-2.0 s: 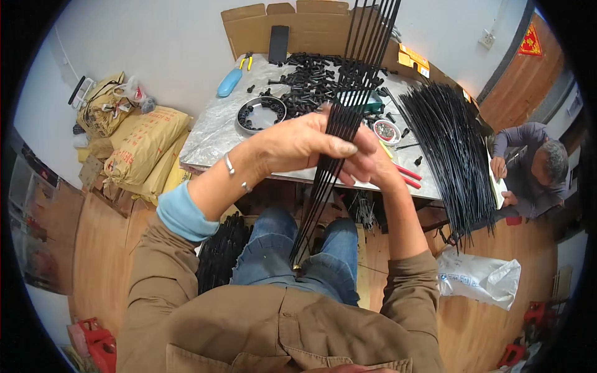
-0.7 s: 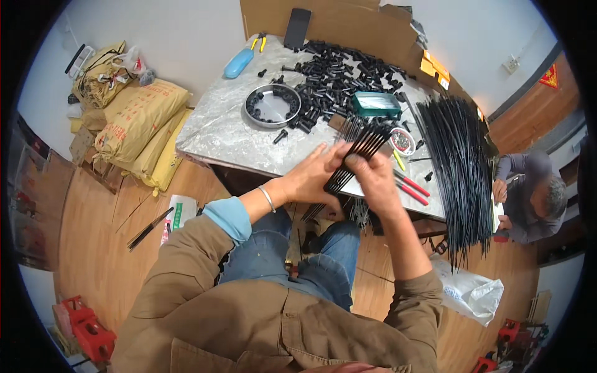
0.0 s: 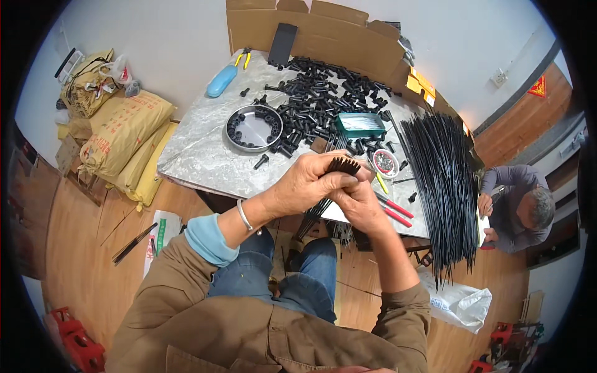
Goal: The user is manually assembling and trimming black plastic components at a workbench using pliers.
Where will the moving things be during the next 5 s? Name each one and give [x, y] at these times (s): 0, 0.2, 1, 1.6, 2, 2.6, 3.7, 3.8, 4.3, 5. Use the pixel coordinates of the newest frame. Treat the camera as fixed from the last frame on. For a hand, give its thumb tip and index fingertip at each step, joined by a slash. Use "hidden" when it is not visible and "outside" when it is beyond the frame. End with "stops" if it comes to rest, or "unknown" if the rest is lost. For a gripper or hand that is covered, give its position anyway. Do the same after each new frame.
bundle of black umbrella ribs: [332, 186] [333, 188] [331, 184] [329, 183] [332, 187] [338, 191] [333, 191] [332, 190] [327, 203] [329, 211]
left hand: [351, 181]/[362, 176] [353, 181]/[360, 180] [353, 174]/[361, 174] [353, 165]/[360, 165] [356, 168]/[362, 169] [365, 176]/[370, 177] [354, 188]/[358, 174] [356, 187]/[359, 175] [328, 218]/[340, 184] [325, 230]/[334, 184]
right hand: [324, 190]/[323, 173] [356, 153]/[350, 146] [355, 121]/[356, 119] [380, 162]/[380, 158] [383, 170]/[380, 163] [389, 167]/[392, 162] [355, 163]/[373, 155] [354, 163]/[372, 152] [364, 145]/[367, 143] [335, 148]/[335, 144]

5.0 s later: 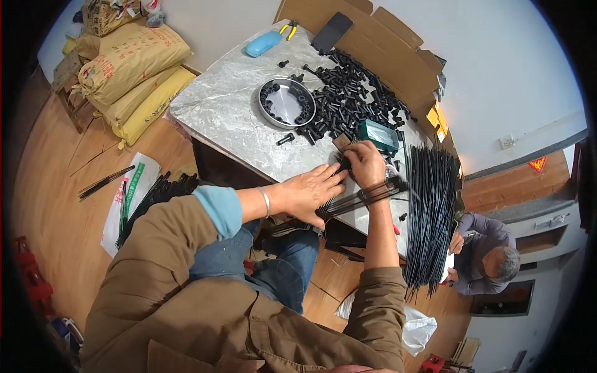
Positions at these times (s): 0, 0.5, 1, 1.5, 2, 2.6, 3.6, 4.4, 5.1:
bundle of black umbrella ribs: [334, 207] [329, 207] [326, 204] [328, 198] [327, 198] [327, 198] stops
thin metal wire: hidden [397, 210] [379, 210] [336, 214] [335, 214] [334, 214] [326, 215] [320, 214] [315, 214]
right hand: [355, 150]/[356, 146] [379, 136]/[379, 134] [376, 155]/[375, 150] [371, 162]/[370, 157] stops

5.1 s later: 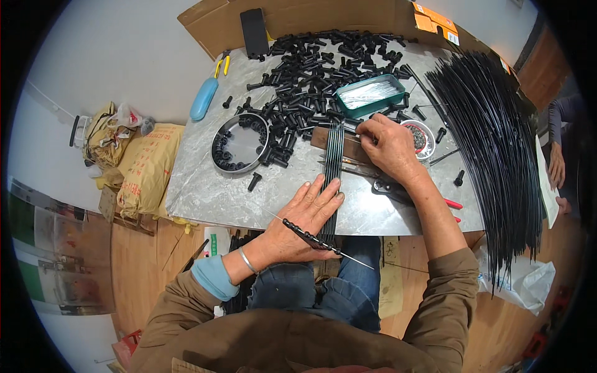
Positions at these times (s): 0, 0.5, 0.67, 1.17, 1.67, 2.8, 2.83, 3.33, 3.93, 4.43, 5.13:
bundle of black umbrella ribs: [327, 222] [326, 224] [326, 224] [327, 226] hidden [337, 234] stops
thin metal wire: [322, 242] [318, 252] [316, 254] [320, 250] hidden hidden hidden hidden hidden hidden hidden
thin metal wire: [353, 135] [352, 134] [352, 133] [349, 132] [354, 135] [366, 130] [366, 130] [367, 130] [363, 131] [360, 126] [356, 126]
right hand: [367, 135]/[365, 131] [367, 135]/[365, 131] [367, 135]/[365, 132] [366, 135]/[363, 131] [369, 135]/[367, 130] [380, 134]/[378, 131] [380, 134]/[379, 131] [380, 134]/[377, 131] [375, 135]/[372, 131] [370, 127]/[367, 124] [365, 126]/[361, 123]

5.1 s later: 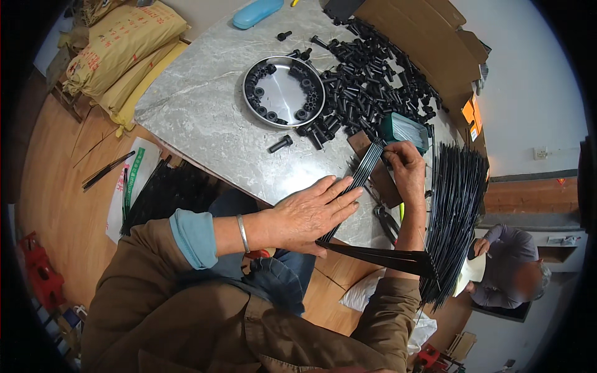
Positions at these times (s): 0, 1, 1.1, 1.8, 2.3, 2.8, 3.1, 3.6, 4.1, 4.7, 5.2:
thin metal wire: hidden [422, 265] [423, 266] [394, 266] [385, 274] [385, 273] [385, 272] hidden hidden hidden hidden
thin metal wire: hidden hidden hidden hidden [386, 170] [386, 169] [387, 169] [386, 168] [388, 168] [384, 159] [381, 153]
left hand: [325, 253]/[354, 204] [327, 251]/[354, 202] [327, 251]/[355, 203] [315, 260]/[351, 215] [313, 262]/[350, 217] unknown
right hand: [390, 155]/[389, 150] [399, 156]/[398, 151] [398, 159]/[398, 153] [404, 130]/[406, 130] [401, 178]/[399, 172] [400, 178]/[398, 172] [401, 178]/[399, 172] [400, 178]/[398, 172] [400, 177]/[398, 171] [398, 167]/[397, 161] [395, 166]/[394, 160]

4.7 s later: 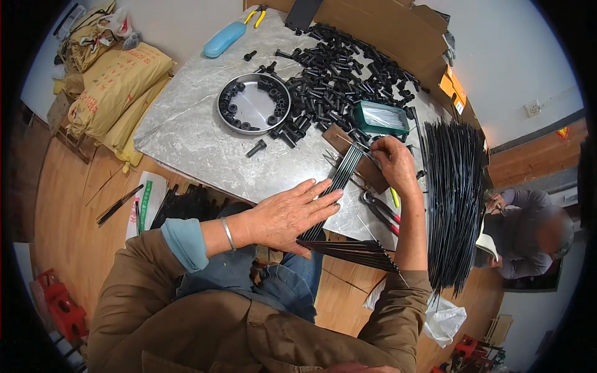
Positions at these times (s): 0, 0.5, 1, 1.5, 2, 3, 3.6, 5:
bundle of black umbrella ribs: hidden hidden [313, 231] [317, 232] [347, 217] [275, 294] [386, 206] [303, 307]
thin metal wire: hidden hidden [351, 142] [355, 145] hidden hidden [458, 209] [326, 295]
thin metal wire: [365, 147] [362, 143] [357, 141] [365, 145] hidden hidden [470, 206] [332, 293]
right hand: [380, 153]/[378, 147] [377, 152]/[375, 147] [369, 147]/[368, 144] [376, 151]/[377, 147] [359, 174]/[350, 159] [279, 304]/[281, 303] [277, 282]/[282, 250] [392, 282]/[358, 241]

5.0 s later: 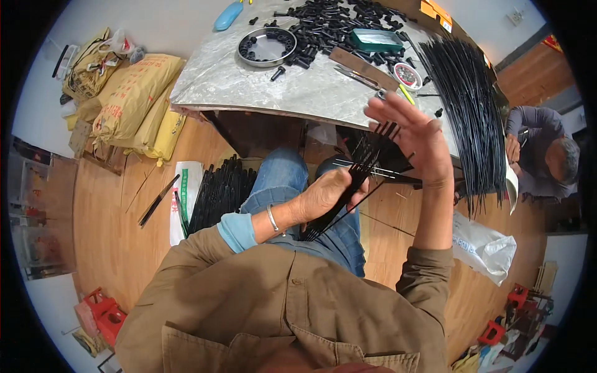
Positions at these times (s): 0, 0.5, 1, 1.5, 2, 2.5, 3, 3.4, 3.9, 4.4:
bundle of black umbrella ribs: [347, 191] [325, 209] [323, 209] [328, 203] [331, 197] [348, 191] [353, 187] [347, 195] [341, 191] [346, 186]
thin metal wire: [366, 172] [342, 156] [340, 157] [349, 160] [353, 157] hidden hidden hidden [359, 161] [363, 159]
thin metal wire: [371, 168] [340, 150] [336, 150] [350, 155] [356, 152] hidden hidden hidden [362, 157] [365, 156]
black plastic umbrella runner: hidden hidden hidden hidden hidden hidden hidden [362, 14] outside hidden
left hand: [352, 172]/[363, 191] [344, 160]/[352, 150] [340, 162]/[351, 161] [341, 168]/[349, 163] [337, 125]/[346, 115] [350, 10]/[358, 6] outside [364, 19]/[359, 15] [346, 4]/outside [345, 23]/[347, 21]
right hand: [418, 127]/[378, 108] [373, 154]/[374, 150] [369, 153]/[369, 156] [369, 177]/[362, 171] [335, 170]/[323, 165] [345, 178]/[338, 170] [350, 172]/[342, 167] [347, 180]/[338, 176] [344, 172]/[334, 167] [348, 170]/[336, 164]

